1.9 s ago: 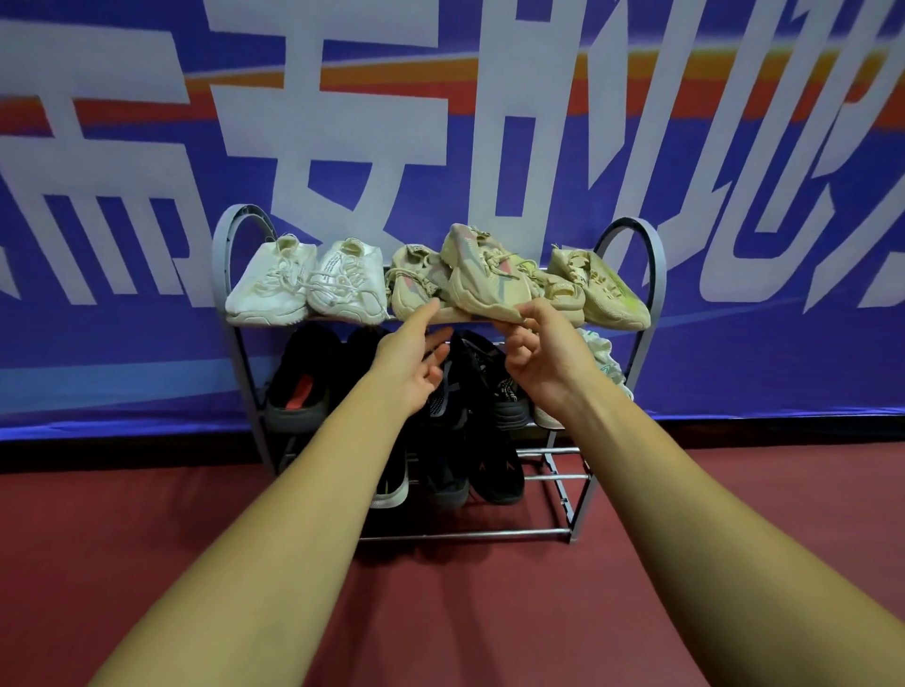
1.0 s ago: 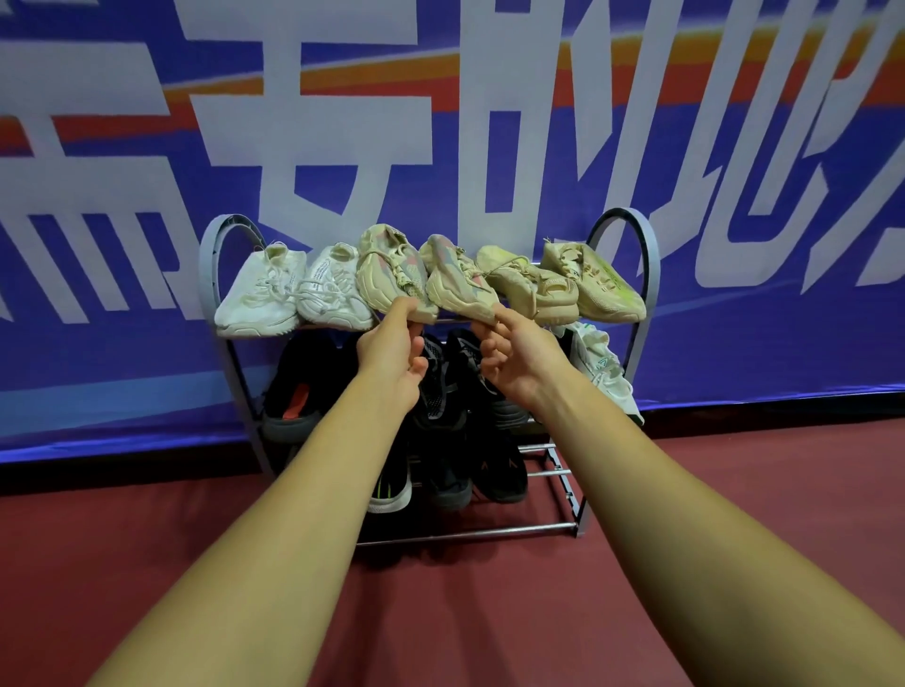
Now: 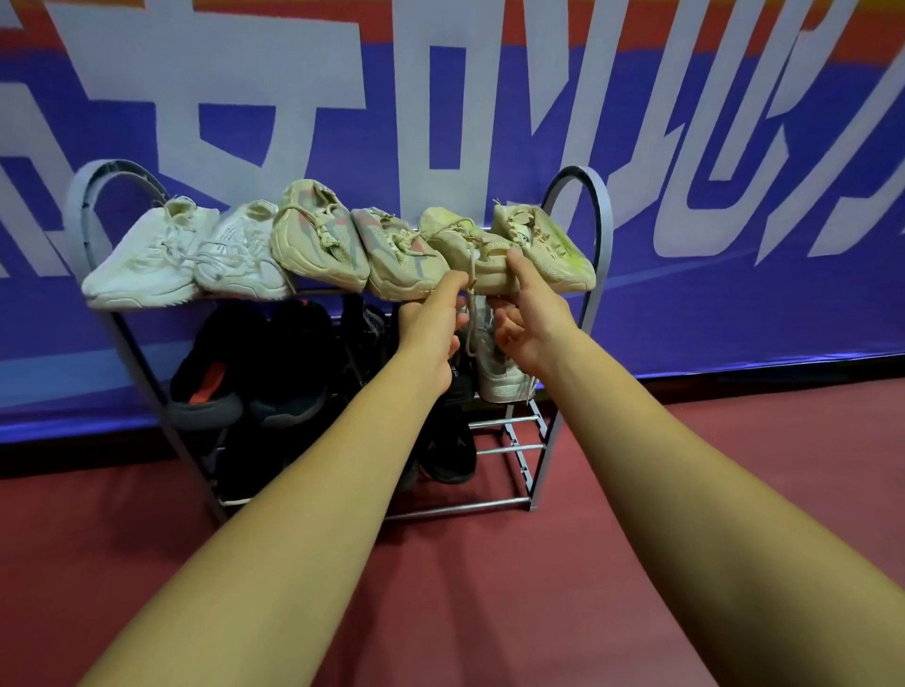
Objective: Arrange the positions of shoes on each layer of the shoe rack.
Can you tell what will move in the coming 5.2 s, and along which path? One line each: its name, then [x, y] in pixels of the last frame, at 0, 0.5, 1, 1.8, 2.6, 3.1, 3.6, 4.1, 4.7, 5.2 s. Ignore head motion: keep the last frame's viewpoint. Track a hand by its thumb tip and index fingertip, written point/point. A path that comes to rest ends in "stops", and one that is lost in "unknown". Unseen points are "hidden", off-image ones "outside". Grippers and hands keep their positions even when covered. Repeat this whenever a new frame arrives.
beige sneaker with lime stripe: [471, 249] [479, 224] [448, 256] [434, 238] [481, 241] [464, 244] [482, 244] [471, 242] stops
left hand: [470, 279]/[465, 292] [481, 263]/[493, 288] [339, 235]/[400, 284] [333, 273]/[346, 265] [450, 302]/[445, 303] [486, 288]/[479, 296] [438, 285]/[423, 290] [423, 277]/[413, 289] [340, 338]/[345, 348] [237, 395]/[244, 408]
right hand: [505, 253]/[492, 280] [519, 250]/[502, 270] [558, 246]/[526, 271] [580, 227]/[517, 253] [507, 261]/[506, 274] [505, 288]/[508, 299] [527, 279]/[518, 285] [510, 273]/[494, 285] [423, 319]/[412, 329] [293, 375]/[285, 385]

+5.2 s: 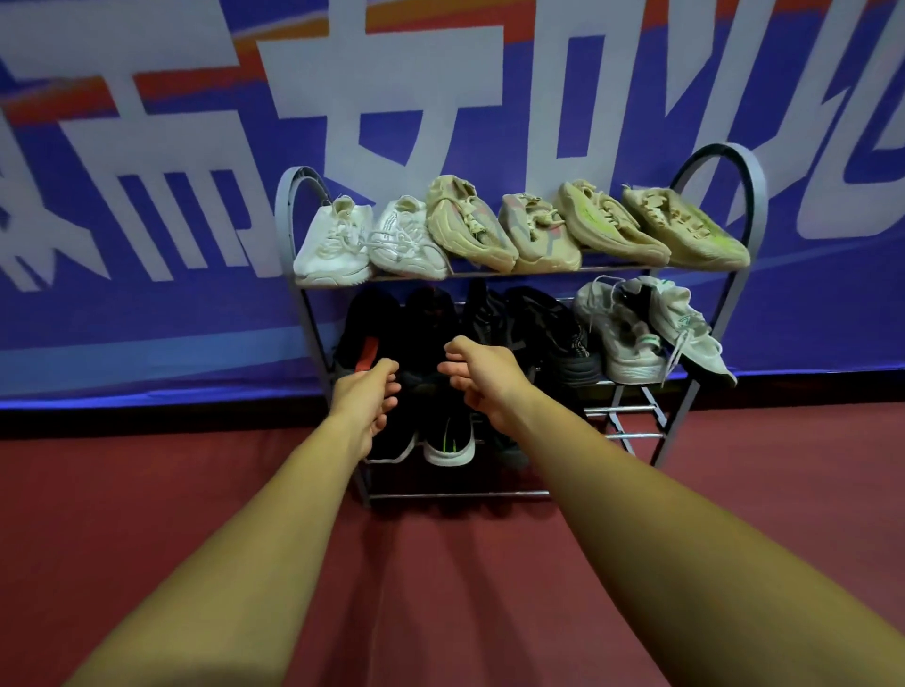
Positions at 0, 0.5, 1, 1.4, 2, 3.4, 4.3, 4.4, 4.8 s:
black sneaker with red heel tab: [366, 337] [367, 342] [358, 334] [421, 358] [431, 329] [358, 336] [367, 344] stops
black sneaker with grey markings: [485, 314] [485, 314] [485, 314] [485, 314] [485, 314] [485, 314] [485, 314] [485, 314] [498, 334]
left hand: [397, 363]/[401, 375] [372, 361]/[371, 383] [330, 360]/[336, 372] [337, 339]/[350, 354] [447, 329]/[424, 337] [369, 361]/[361, 369] [483, 391]/[480, 404] [501, 388]/[495, 404] [517, 373]/[511, 381]
right hand: [448, 346]/[440, 355] [413, 362]/[408, 371] [432, 352]/[427, 361] [505, 328]/[499, 341] [488, 344]/[488, 348] [393, 366]/[388, 367] [511, 379]/[506, 384] [523, 378]/[516, 385] [554, 386]/[547, 392]

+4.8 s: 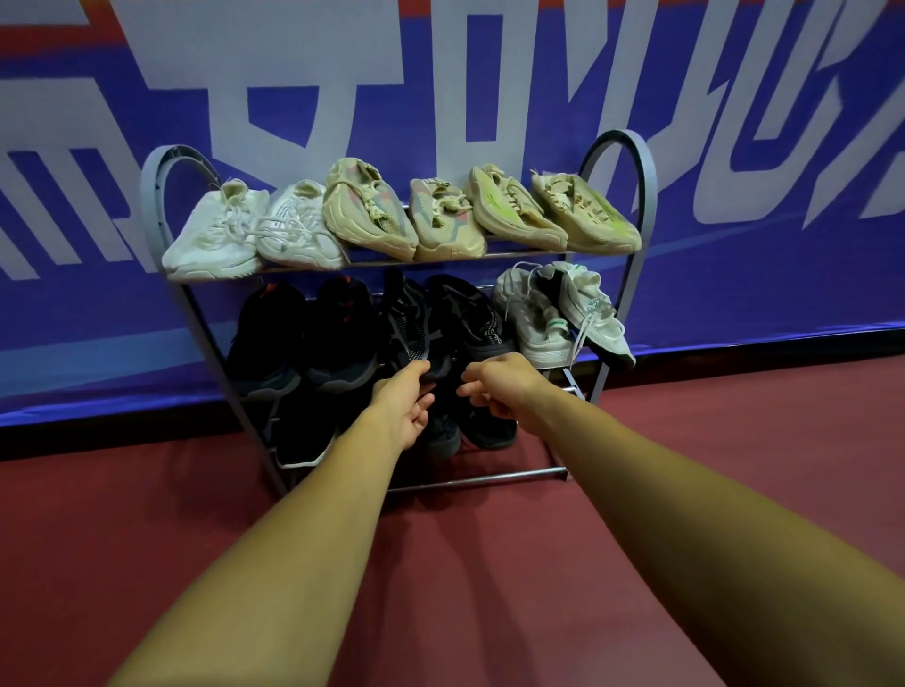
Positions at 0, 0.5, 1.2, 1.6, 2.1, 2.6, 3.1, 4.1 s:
black sneaker with grey markings: [407, 326] [396, 319] [407, 331] [424, 333] [439, 350] [424, 349] [428, 338] [403, 334]
left hand: [430, 364]/[428, 373] [378, 344]/[383, 346] [306, 313]/[345, 335] [427, 318]/[416, 326] [410, 327]/[422, 340] [395, 319]/[392, 335] [384, 315]/[394, 335] [376, 343]/[404, 361]
right hand: [467, 375]/[461, 382] [469, 348]/[466, 359] [514, 324]/[513, 340] [480, 344]/[502, 359] [455, 358]/[481, 382] [465, 346]/[480, 362] [478, 340]/[495, 352] [437, 315]/[435, 342]

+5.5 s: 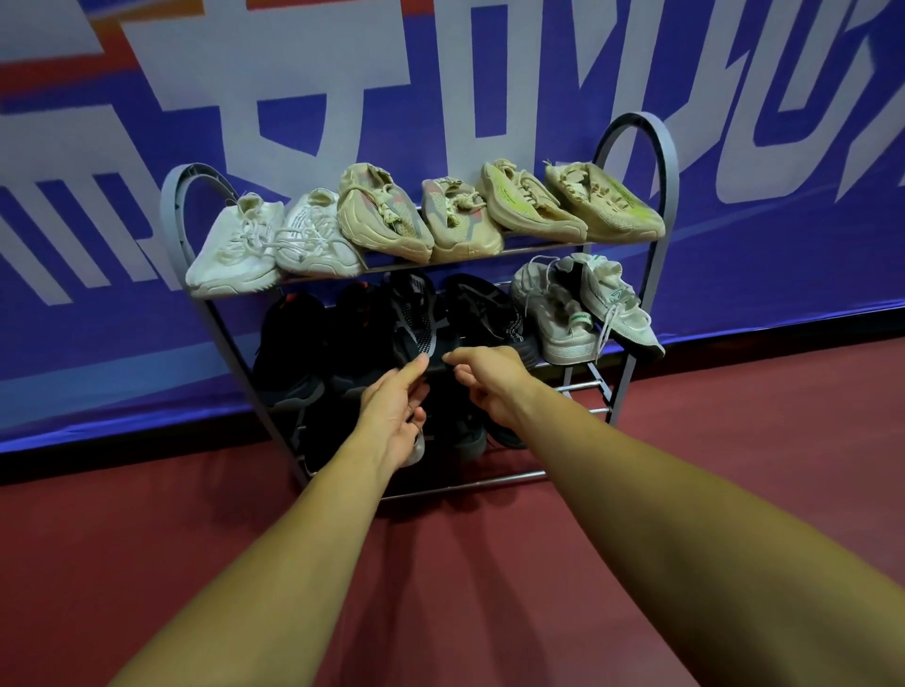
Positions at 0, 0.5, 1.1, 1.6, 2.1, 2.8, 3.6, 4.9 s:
black sneaker with grey markings: [488, 313] [488, 313] [501, 320] [533, 368] [491, 414] [482, 348] [498, 312] [517, 316]
left hand: [431, 361]/[423, 365] [444, 367]/[438, 367] [444, 362]/[439, 371] [441, 363]/[456, 395] [360, 335]/[400, 364] [451, 365]/[452, 360] [495, 345]/[478, 351] [485, 360]/[475, 369]
right hand: [442, 360]/[451, 362] [474, 349]/[474, 375] [501, 346]/[506, 356] [523, 348]/[524, 358] [548, 345]/[553, 363] [487, 328]/[481, 347] [500, 350]/[508, 358] [550, 339]/[554, 364]

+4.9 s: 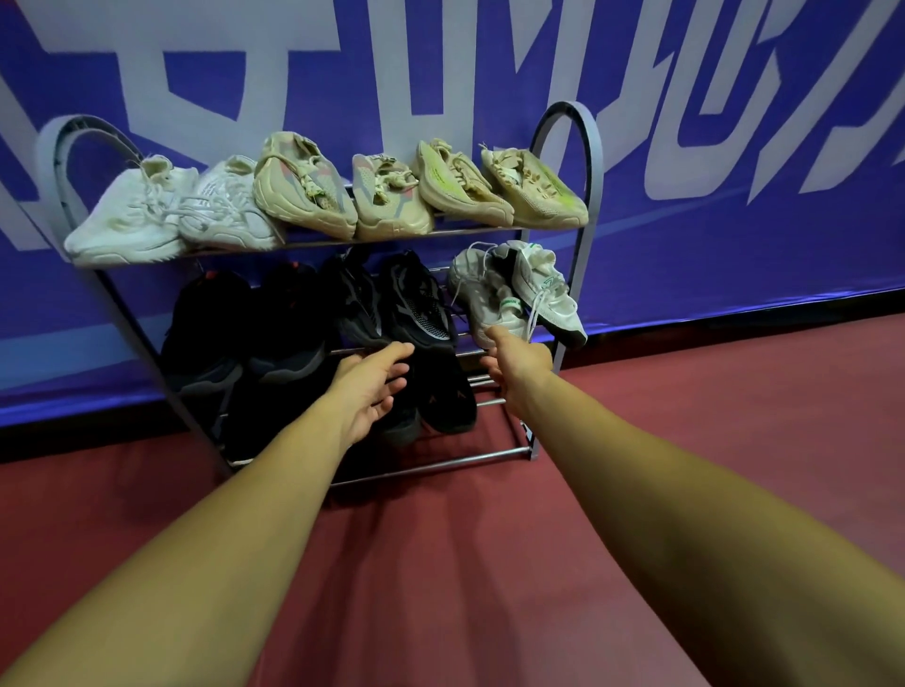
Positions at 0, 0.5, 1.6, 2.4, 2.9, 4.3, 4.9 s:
white knit sneaker with green heel mark: [485, 296] [486, 293] [451, 314] [450, 301] [459, 307] [472, 295] [472, 295]
left hand: [413, 343]/[403, 352] [438, 353]/[438, 366] [395, 290]/[412, 316] [378, 328]/[390, 319] [376, 336]/[390, 337] [490, 327]/[484, 341] [476, 337]/[472, 351]
right hand: [479, 323]/[484, 348] [489, 319]/[493, 333] [533, 343]/[537, 356] [527, 302]/[525, 315] [537, 284]/[528, 309] [501, 341]/[504, 344] [494, 332]/[494, 348]

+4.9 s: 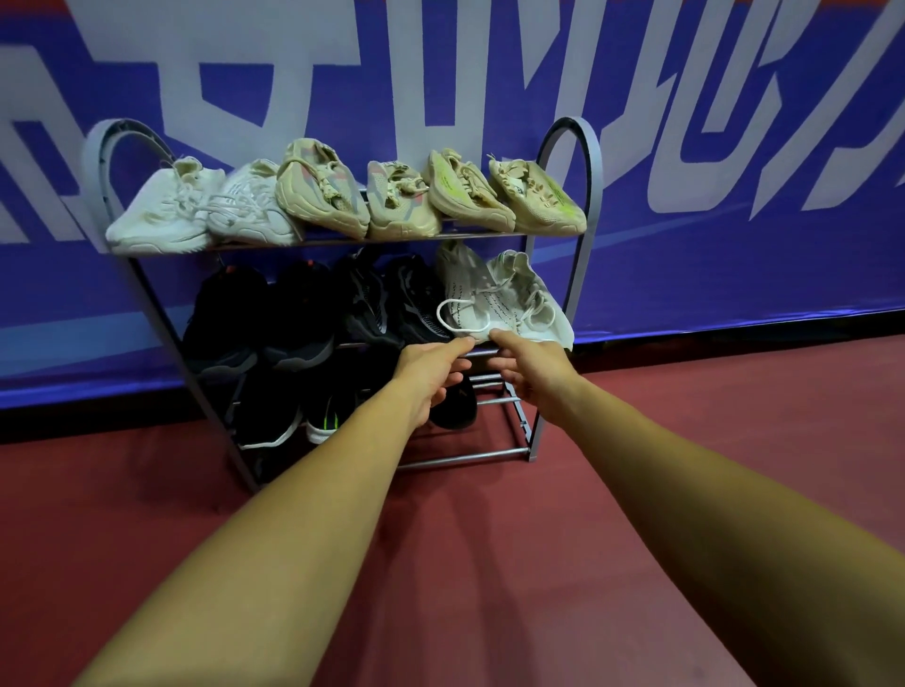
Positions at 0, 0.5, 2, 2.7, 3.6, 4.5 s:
black sneaker with white sole and green stripe: [325, 415] [325, 415] [325, 415] hidden [297, 401] [309, 394]
left hand: [476, 335]/[472, 348] [442, 339]/[442, 358] [444, 336]/[447, 345] [425, 349]/[430, 358] [275, 434]/[272, 446] [319, 424]/[308, 429]
right hand: [493, 330]/[493, 346] [528, 344]/[526, 358] [487, 342]/[486, 341] [455, 355]/[464, 372] [322, 416]/[344, 425] [351, 416]/[347, 424]

